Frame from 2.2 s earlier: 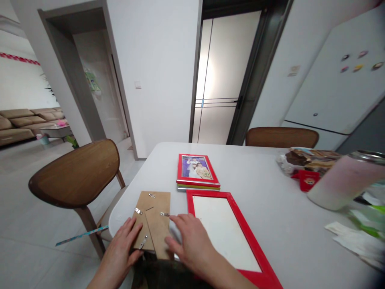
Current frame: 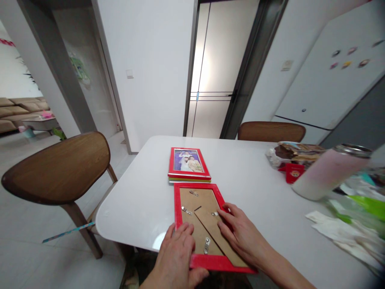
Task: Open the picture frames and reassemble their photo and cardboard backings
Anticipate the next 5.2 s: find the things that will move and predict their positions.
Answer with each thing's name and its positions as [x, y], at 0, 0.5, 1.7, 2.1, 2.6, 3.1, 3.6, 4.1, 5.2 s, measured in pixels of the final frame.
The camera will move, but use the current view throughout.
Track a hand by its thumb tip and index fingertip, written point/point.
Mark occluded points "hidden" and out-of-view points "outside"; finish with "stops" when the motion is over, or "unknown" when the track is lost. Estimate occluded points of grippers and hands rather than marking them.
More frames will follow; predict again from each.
red picture frame: [206, 223] [204, 222] [199, 228] [201, 230] [203, 230] [267, 211] [266, 204] [262, 206] [262, 206]
brown cardboard backing with stand: [205, 221] [203, 220] [199, 224] [201, 226] [202, 226] [257, 204] hidden hidden hidden
red picture frame: [188, 162] [188, 162] [188, 162] [188, 162] [188, 162] [188, 162] [188, 162] [187, 162] [193, 230]
left hand: [206, 279]/[198, 250] [204, 279]/[197, 251] [197, 283]/[191, 254] [197, 282]/[192, 251] [200, 269]/[192, 250] [262, 255]/[223, 211] [252, 220]/[244, 198] unknown
right hand: [221, 222]/[216, 214] [215, 271]/[200, 248] [186, 216]/[178, 217] [192, 199]/[189, 197] [204, 185]/[204, 187] [258, 214]/[252, 202] [278, 192]/[276, 189] [190, 180]/[187, 172] [215, 218]/[211, 201]

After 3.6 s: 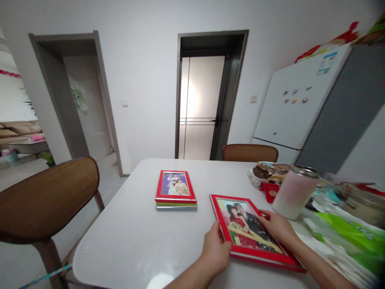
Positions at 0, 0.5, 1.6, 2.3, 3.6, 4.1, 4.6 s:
red picture frame: [175, 185] [173, 186] [177, 262] [177, 258] [174, 258] [175, 259] [176, 266]
brown cardboard backing with stand: hidden hidden [178, 258] [177, 253] [174, 254] [175, 255] [175, 250]
right hand: [258, 214]/[257, 211] [177, 205]/[174, 196] [200, 247]/[197, 227] [164, 242]/[163, 243] [177, 285]/[171, 288] [174, 280]/[169, 269] [179, 255]/[173, 237]

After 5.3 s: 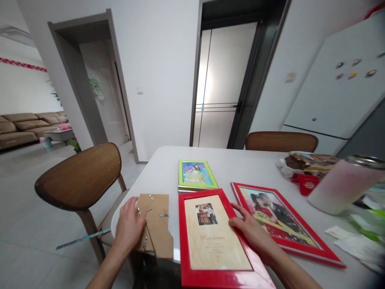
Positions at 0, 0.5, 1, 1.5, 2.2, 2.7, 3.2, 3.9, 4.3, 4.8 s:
red picture frame: [215, 238] [218, 232] [216, 234] [214, 234] [217, 238] [213, 233] stops
brown cardboard backing with stand: [150, 223] [148, 222] [148, 222] [148, 222] [148, 222] [148, 222] [150, 222] [213, 228] stops
purple wedding photo with cream back: [212, 231] [191, 207] [176, 226] [176, 222] [221, 230] [213, 227] [213, 230] hidden hidden hidden
left hand: [149, 213]/[145, 201] [187, 232]/[186, 205] [157, 242]/[157, 224] [175, 255]/[185, 225] [196, 243]/[189, 219] [204, 274]/[204, 239] [133, 250]/[139, 223] [206, 270]/[202, 239] [212, 275]/[206, 243] [218, 287]/[209, 248]
right hand: [230, 218]/[229, 203] [231, 214]/[231, 198] [231, 220]/[228, 210] [186, 217]/[182, 207] [229, 218]/[220, 203] [221, 211]/[218, 209] [169, 241]/[169, 221] [237, 259]/[227, 238] [231, 246]/[224, 233] [231, 226]/[223, 221]

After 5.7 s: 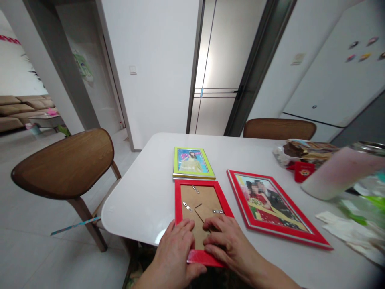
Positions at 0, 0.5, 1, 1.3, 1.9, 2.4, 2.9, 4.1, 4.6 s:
red picture frame: [205, 219] [204, 222] [204, 222] [205, 224] [219, 208] [277, 193] [269, 198] [271, 202] [271, 202]
brown cardboard backing with stand: [204, 217] [203, 219] [202, 219] [204, 220] [218, 204] hidden hidden hidden hidden
purple wedding photo with cream back: hidden hidden hidden hidden hidden [276, 193] [268, 197] [271, 200] [271, 200]
lime green picture frame: [192, 162] [192, 162] [192, 162] [192, 162] [192, 162] [192, 162] [192, 162] [203, 226] [194, 219]
tan cardboard backing with stand: hidden hidden hidden hidden hidden hidden hidden [204, 227] [194, 217]
left hand: [204, 276]/[197, 249] [204, 278]/[197, 246] [202, 278]/[197, 245] [201, 276]/[197, 239] [207, 257]/[193, 244] [264, 218]/[250, 191] [231, 206]/[227, 186] [183, 220]/[176, 192] [168, 218]/[164, 196]
right hand: [206, 246]/[203, 249] [202, 223]/[192, 215] [192, 207]/[185, 207] [196, 187]/[196, 190] [234, 200]/[223, 196] [285, 187]/[282, 180] [277, 185]/[272, 178] [186, 275]/[170, 244] [184, 250]/[176, 232]

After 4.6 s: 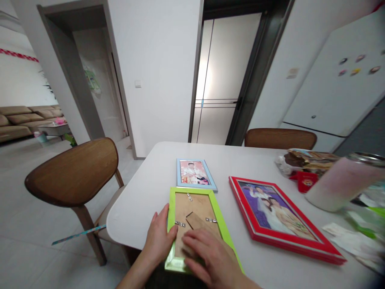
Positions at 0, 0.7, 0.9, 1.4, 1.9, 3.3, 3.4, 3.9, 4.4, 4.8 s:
lime green picture frame: [199, 228] [200, 231] [199, 230] [199, 229] [199, 229] [202, 232] [202, 232] [208, 233] stops
tan cardboard backing with stand: [199, 226] [199, 227] [198, 226] [198, 225] [198, 226] [145, 218] [140, 220] [138, 223] stops
photo of woman in yellow dress: hidden hidden hidden hidden hidden [200, 227] [200, 227] [201, 221] [167, 222] [170, 223]
left hand: [173, 226]/[169, 204] [173, 226]/[169, 205] [174, 227]/[169, 206] [173, 227]/[169, 206] [173, 227]/[169, 206] [139, 211]/[140, 211] [132, 211]/[133, 210] [236, 267]/[220, 217] [144, 237]/[142, 217] [143, 244]/[145, 223]
right hand: [189, 259]/[181, 241] [212, 214]/[207, 216] [188, 219]/[185, 221] [192, 201]/[189, 202] [189, 201]/[185, 198] [215, 217]/[216, 204] [219, 220]/[218, 203] [218, 209]/[221, 188] [226, 220]/[223, 205] [222, 218]/[219, 206]

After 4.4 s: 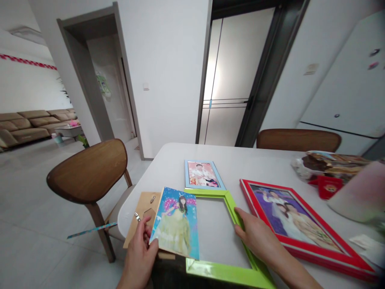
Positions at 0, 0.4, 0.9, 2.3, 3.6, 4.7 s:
lime green picture frame: [220, 234] [220, 234] [218, 235] [218, 235] [215, 233] [212, 229]
tan cardboard backing with stand: [149, 222] [149, 222] [149, 222] [149, 222] [214, 229] [212, 226]
photo of woman in yellow dress: [176, 222] [178, 224] [180, 216] [216, 228] hidden hidden
left hand: [155, 236]/[152, 217] [154, 242]/[155, 222] [178, 247]/[188, 219] [190, 271]/[190, 236] [221, 260]/[220, 240] [215, 288]/[209, 259]
right hand: [238, 224]/[234, 209] [233, 222]/[230, 209] [191, 208]/[185, 199] [229, 215]/[220, 202] [238, 263]/[225, 228] [227, 261]/[211, 246]

